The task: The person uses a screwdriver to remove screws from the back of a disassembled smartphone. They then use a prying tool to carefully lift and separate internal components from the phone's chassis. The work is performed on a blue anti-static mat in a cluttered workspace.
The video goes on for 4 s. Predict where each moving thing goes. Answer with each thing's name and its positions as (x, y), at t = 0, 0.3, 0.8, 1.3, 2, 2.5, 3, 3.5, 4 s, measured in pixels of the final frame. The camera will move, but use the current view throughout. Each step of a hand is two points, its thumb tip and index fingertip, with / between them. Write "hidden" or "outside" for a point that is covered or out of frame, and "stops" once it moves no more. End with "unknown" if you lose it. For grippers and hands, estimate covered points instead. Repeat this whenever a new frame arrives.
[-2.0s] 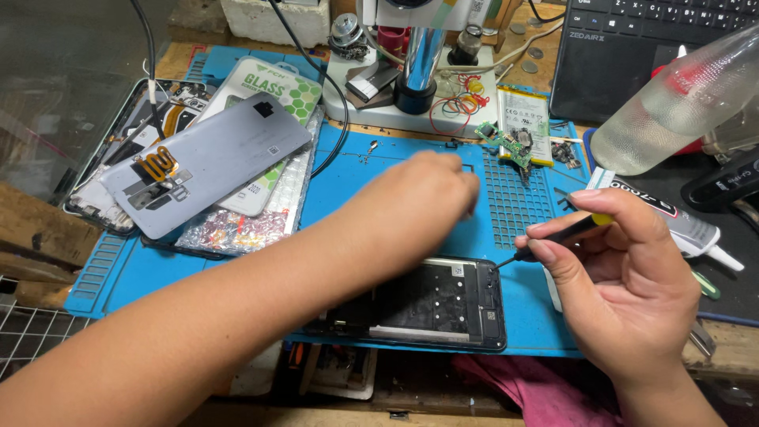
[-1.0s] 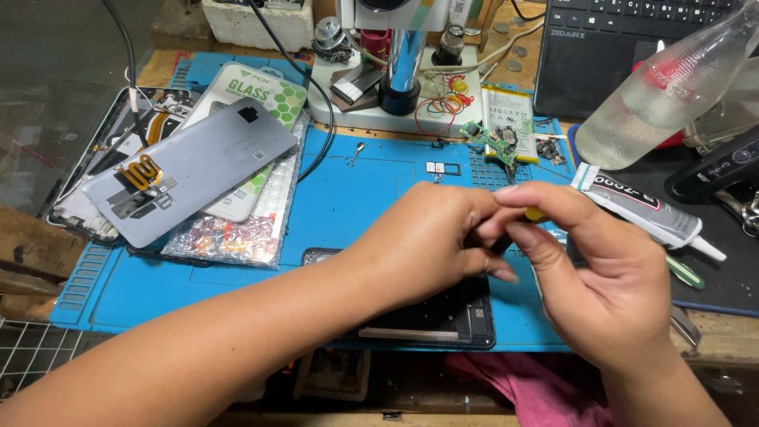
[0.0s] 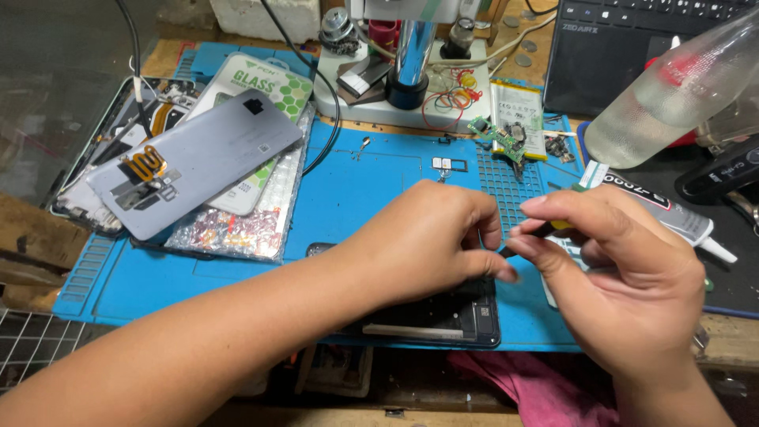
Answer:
black precision screwdriver with yellow cap: (531, 237) (533, 230) (591, 243) (540, 273) (505, 279) (524, 273) (516, 274) (527, 287) (557, 274)
left hand: (503, 281)/(481, 245) (468, 306)/(477, 256) (473, 270)/(469, 259) (396, 182)/(403, 175) (467, 310)/(518, 219) (505, 306)/(528, 209) (508, 312)/(516, 229) (455, 312)/(470, 297) (463, 313)/(482, 298)
right hand: (530, 244)/(529, 203) (526, 248)/(538, 188) (566, 249)/(625, 197) (532, 278)/(562, 225) (511, 300)/(504, 259) (520, 272)/(522, 239) (513, 293)/(523, 250) (523, 300)/(525, 255) (534, 287)/(580, 236)

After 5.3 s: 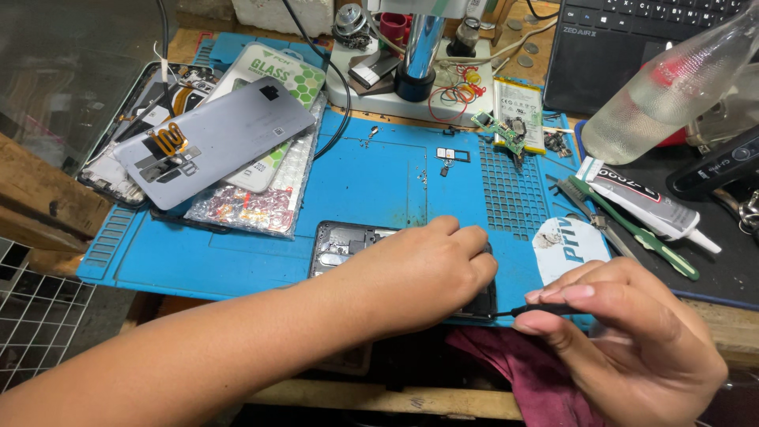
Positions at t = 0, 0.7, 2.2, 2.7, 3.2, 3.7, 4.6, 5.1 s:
black precision screwdriver with yellow cap: (551, 310) (559, 290) (546, 290) (545, 284) (621, 291) (581, 266) (531, 244) (514, 248)
left hand: (464, 284)/(465, 273) (477, 276)/(470, 265) (532, 328)/(514, 283) (484, 310)/(494, 296) (496, 299)/(496, 290) (392, 159)/(408, 160) (451, 238)/(465, 223) (461, 268)/(473, 262)
right hand: (525, 318)/(573, 281) (524, 298)/(583, 262) (538, 292)/(556, 266) (554, 297)/(572, 253) (626, 289)/(683, 267) (583, 264)/(627, 236) (537, 247)/(560, 199) (524, 254)/(526, 225)

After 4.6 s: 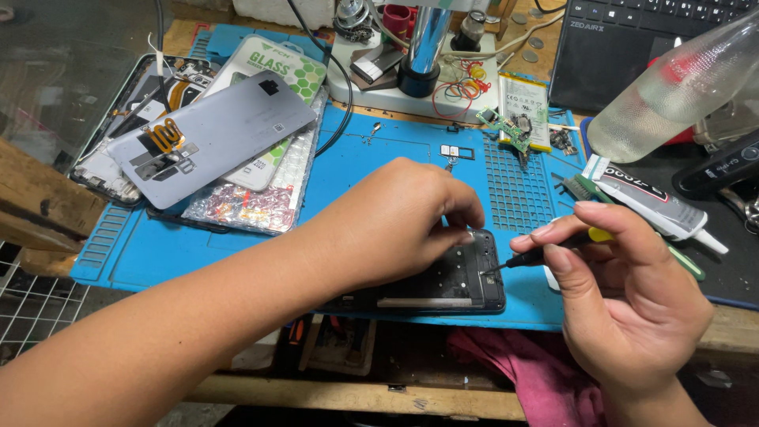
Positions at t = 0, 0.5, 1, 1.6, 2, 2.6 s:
black precision screwdriver with yellow cap: (549, 250) (531, 254) (536, 261) (617, 251) (562, 237) (557, 244)
left hand: (461, 241)/(476, 226) (470, 271)/(483, 264) (471, 266)/(478, 259) (423, 175)/(430, 174) (400, 167)/(392, 157) (367, 331)/(377, 212)
right hand: (552, 251)/(578, 203) (538, 258)/(542, 229) (536, 271)/(556, 243) (608, 257)/(661, 250) (574, 274)/(568, 266) (455, 320)/(451, 237)

